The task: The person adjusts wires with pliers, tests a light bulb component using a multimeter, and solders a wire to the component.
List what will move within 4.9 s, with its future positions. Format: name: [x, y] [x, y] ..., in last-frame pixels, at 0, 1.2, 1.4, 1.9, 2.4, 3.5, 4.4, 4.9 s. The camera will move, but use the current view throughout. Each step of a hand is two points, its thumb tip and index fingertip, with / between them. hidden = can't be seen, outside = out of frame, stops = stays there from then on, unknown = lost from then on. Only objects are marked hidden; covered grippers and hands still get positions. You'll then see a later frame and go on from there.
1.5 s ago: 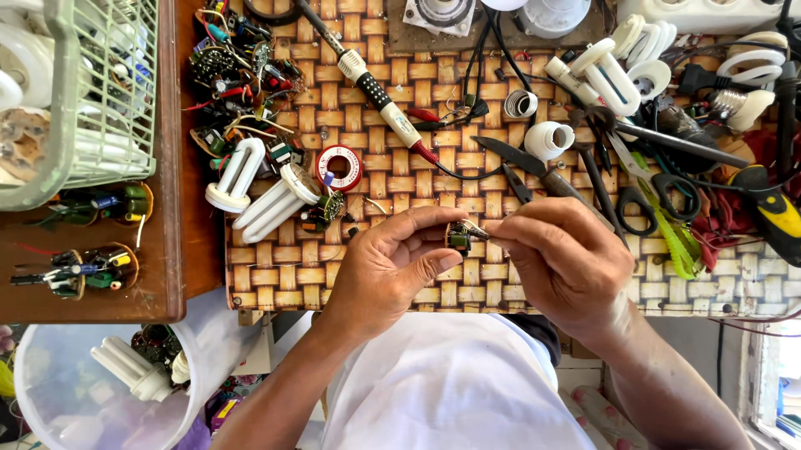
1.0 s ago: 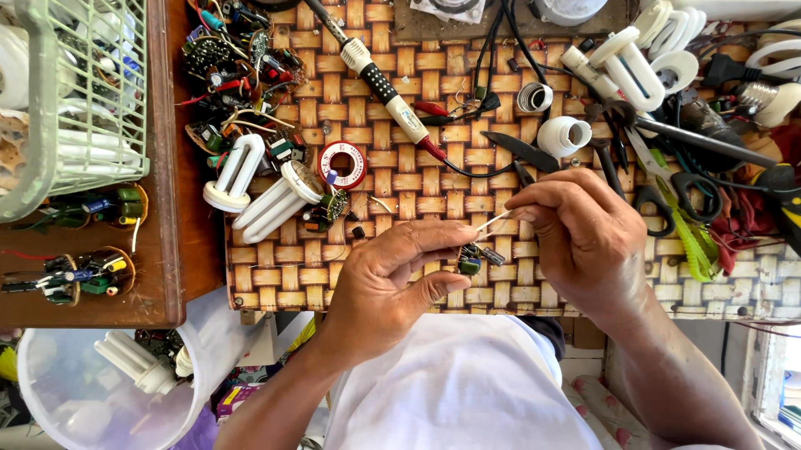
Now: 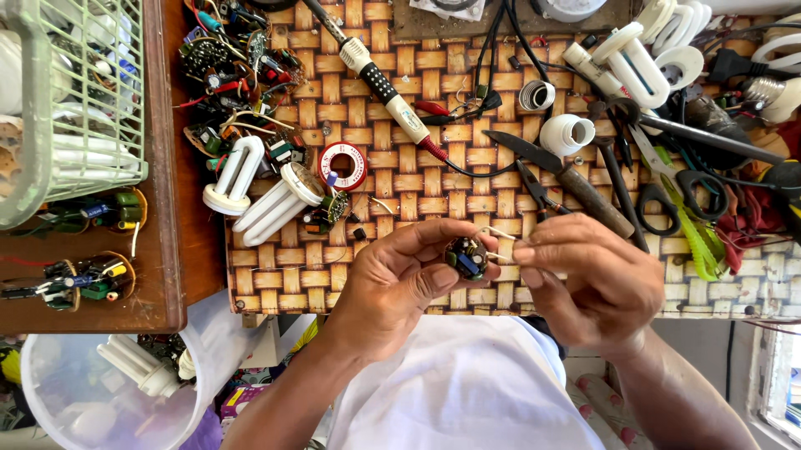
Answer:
round circuit board with blue capacitor and white wires: [467, 259] [486, 264] [489, 265] [494, 278] [485, 270] [482, 270] [456, 239] [455, 231]
left hand: [454, 273]/[474, 236] [473, 278]/[495, 227] [471, 271]/[498, 244] [482, 284]/[504, 250] [487, 294]/[477, 243] [493, 299]/[469, 249] [438, 229]/[447, 220] [453, 244]/[448, 218]
right hand: [528, 261]/[525, 257] [516, 285]/[515, 268] [511, 292]/[515, 278] [513, 311]/[520, 293] [488, 305]/[520, 279] [508, 273]/[503, 258] [492, 254]/[477, 234] [493, 243]/[479, 224]

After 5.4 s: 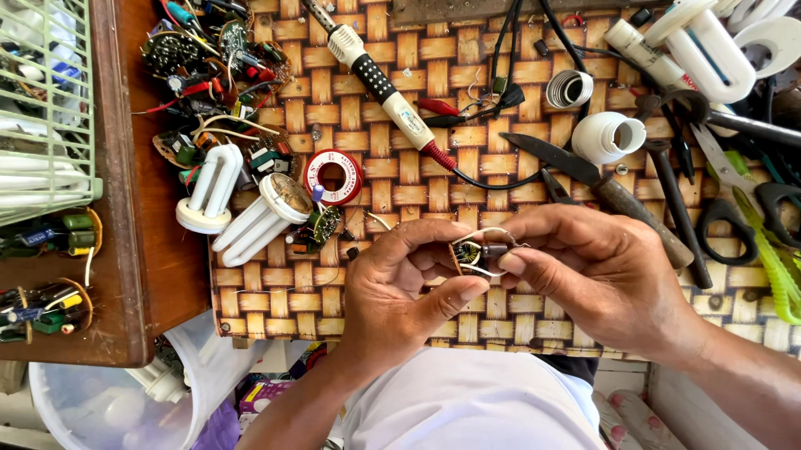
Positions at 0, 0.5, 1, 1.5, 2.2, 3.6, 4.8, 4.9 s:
left hand: [476, 291]/[463, 236] [490, 305]/[464, 245] [490, 302]/[470, 239] [477, 302]/[474, 246] [475, 284]/[470, 241] [466, 277]/[473, 235] [473, 262]/[476, 212] [472, 267]/[475, 214]
right hand: [509, 265]/[497, 242] [516, 256]/[497, 241] [514, 255]/[498, 241] [518, 250]/[495, 249] [524, 244]/[522, 229] [510, 252]/[507, 231] [484, 247]/[493, 238] [484, 254]/[493, 245]

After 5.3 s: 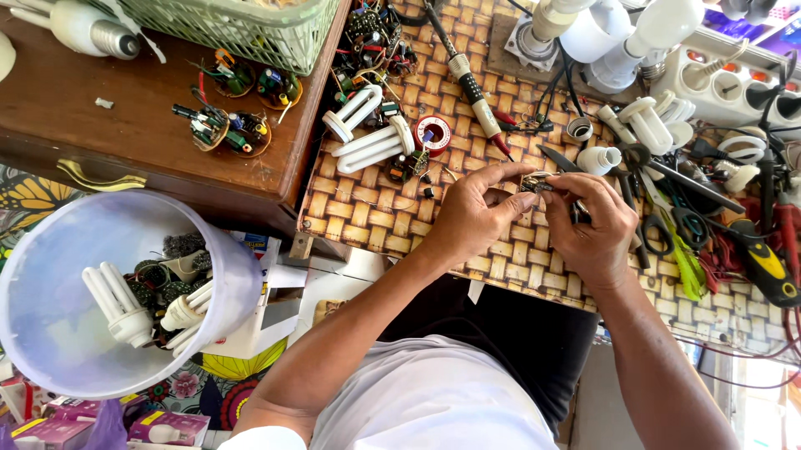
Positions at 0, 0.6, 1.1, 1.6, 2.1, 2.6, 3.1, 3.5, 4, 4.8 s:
round circuit board with blue capacitor and white wires: [533, 183] [531, 185] [537, 192] [534, 194] [530, 195] [528, 198] [527, 195] [531, 196] [534, 199] [498, 180]
left hand: [532, 197]/[533, 169] [532, 199]/[532, 166] [533, 208]/[539, 169] [535, 203]/[532, 166] [528, 208]/[535, 174] [530, 205]/[533, 171] [536, 207]/[532, 161] [543, 205]/[537, 170] [544, 212]/[540, 174] [460, 197]/[457, 182]
right hand: [544, 185]/[553, 180] [545, 186]/[553, 182] [557, 192]/[564, 183] [568, 193]/[571, 191] [591, 181]/[587, 174] [551, 203]/[542, 194] [546, 198]/[542, 180] [555, 188]/[548, 177] [558, 193]/[552, 182] [500, 177]/[500, 164]

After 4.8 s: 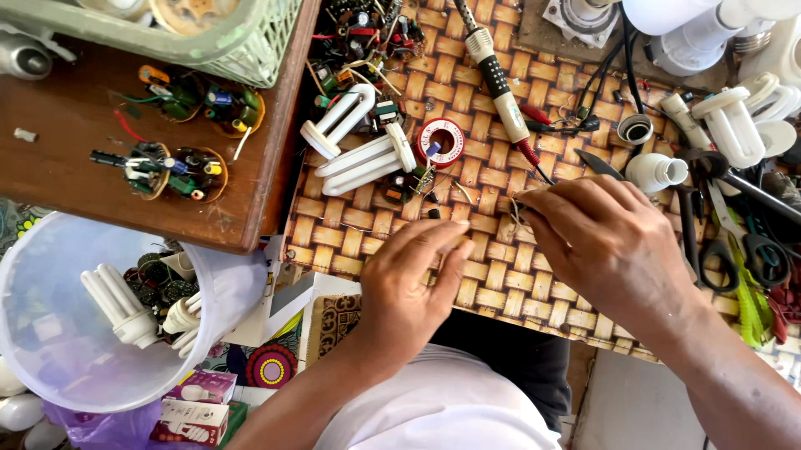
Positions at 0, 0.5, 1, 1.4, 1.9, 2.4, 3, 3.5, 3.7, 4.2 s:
round circuit board with blue capacitor and white wires: [519, 212] hidden hidden hidden [501, 202] stops
round circuit board with orange transformer: [398, 188] [398, 188] [403, 202] [446, 221] [476, 237] [483, 248] [474, 223] [499, 231] [497, 243] [504, 237]
left hand: [468, 247]/[464, 229] [383, 229]/[382, 211] [346, 237]/[353, 197] [438, 257]/[408, 192] [478, 255]/[471, 213] [492, 262]/[491, 227] [487, 249]/[469, 203] [481, 238]/[469, 220] [500, 241]/[503, 222] [501, 233]/[501, 222]
right hand: [521, 217]/[522, 200] [436, 210]/[433, 193] [406, 202]/[401, 182] [466, 220]/[459, 201] [495, 241]/[505, 222] [513, 236]/[523, 232] [526, 260]/[548, 217] [539, 244]/[539, 233] [535, 267]/[532, 246] [506, 264]/[543, 215]

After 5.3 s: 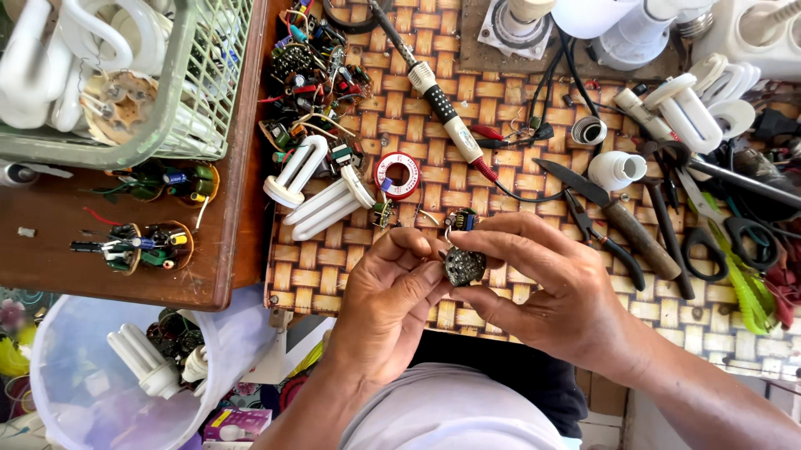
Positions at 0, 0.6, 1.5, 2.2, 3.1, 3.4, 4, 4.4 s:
round circuit board with orange transformer: [463, 265] [446, 276] [440, 269] [431, 255] [395, 239] [401, 228] [438, 230] [439, 222]
soldering iron with black and cream handle: [438, 103] [438, 103] [438, 103] [438, 103] [448, 101] [480, 167] [479, 220] [476, 218]
left hand: [439, 270]/[424, 253] [426, 285]/[420, 253] [424, 286]/[419, 272] [413, 267]/[410, 252] [369, 258]/[375, 233] [378, 245]/[384, 220] [420, 257]/[422, 223] [425, 254]/[422, 223]
right hand: [453, 297]/[459, 237] [448, 312]/[454, 250] [451, 294]/[444, 242] [438, 301]/[440, 227] [430, 114]/[453, 103] [453, 189]/[461, 183] [452, 250]/[436, 229] [456, 238]/[432, 222]

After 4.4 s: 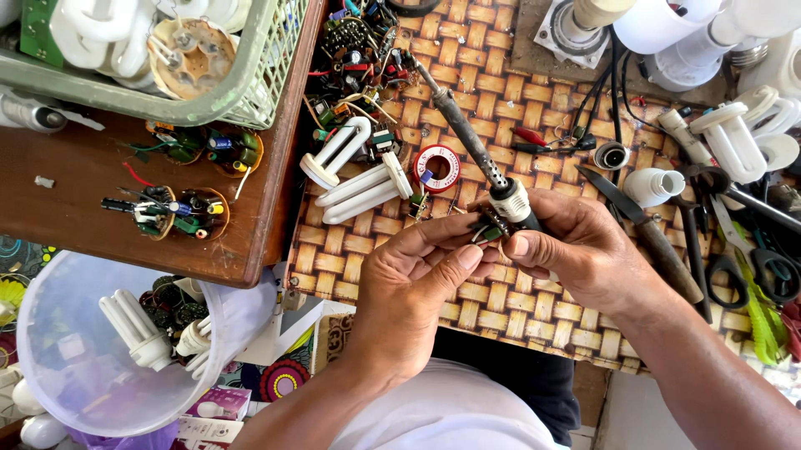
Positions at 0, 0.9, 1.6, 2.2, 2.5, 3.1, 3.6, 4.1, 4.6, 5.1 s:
round circuit board with orange transformer: [491, 225] [498, 222] [488, 226] [500, 236] [498, 233] [458, 244] [439, 245] stops
soldering iron with black and cream handle: [524, 225] [545, 223] [550, 228] [567, 225] [563, 225] [650, 236] [646, 254] [636, 255] [629, 259] [622, 267]
left hand: [475, 256]/[475, 224] [481, 259]/[474, 231] [481, 256]/[473, 225] [489, 260]/[490, 233] [490, 264]/[492, 231] [443, 243]/[455, 220] [428, 237]/[443, 220] [427, 236]/[445, 221] [427, 235]/[448, 222] [432, 232]/[448, 224]
right hand: [510, 243]/[478, 224] [497, 254]/[506, 201] [509, 238]/[508, 198] [524, 233]/[526, 220] [521, 233]/[514, 218] [597, 258]/[608, 185] [603, 277]/[610, 222] [592, 275]/[606, 228] [591, 274]/[615, 234] [590, 278]/[601, 236]

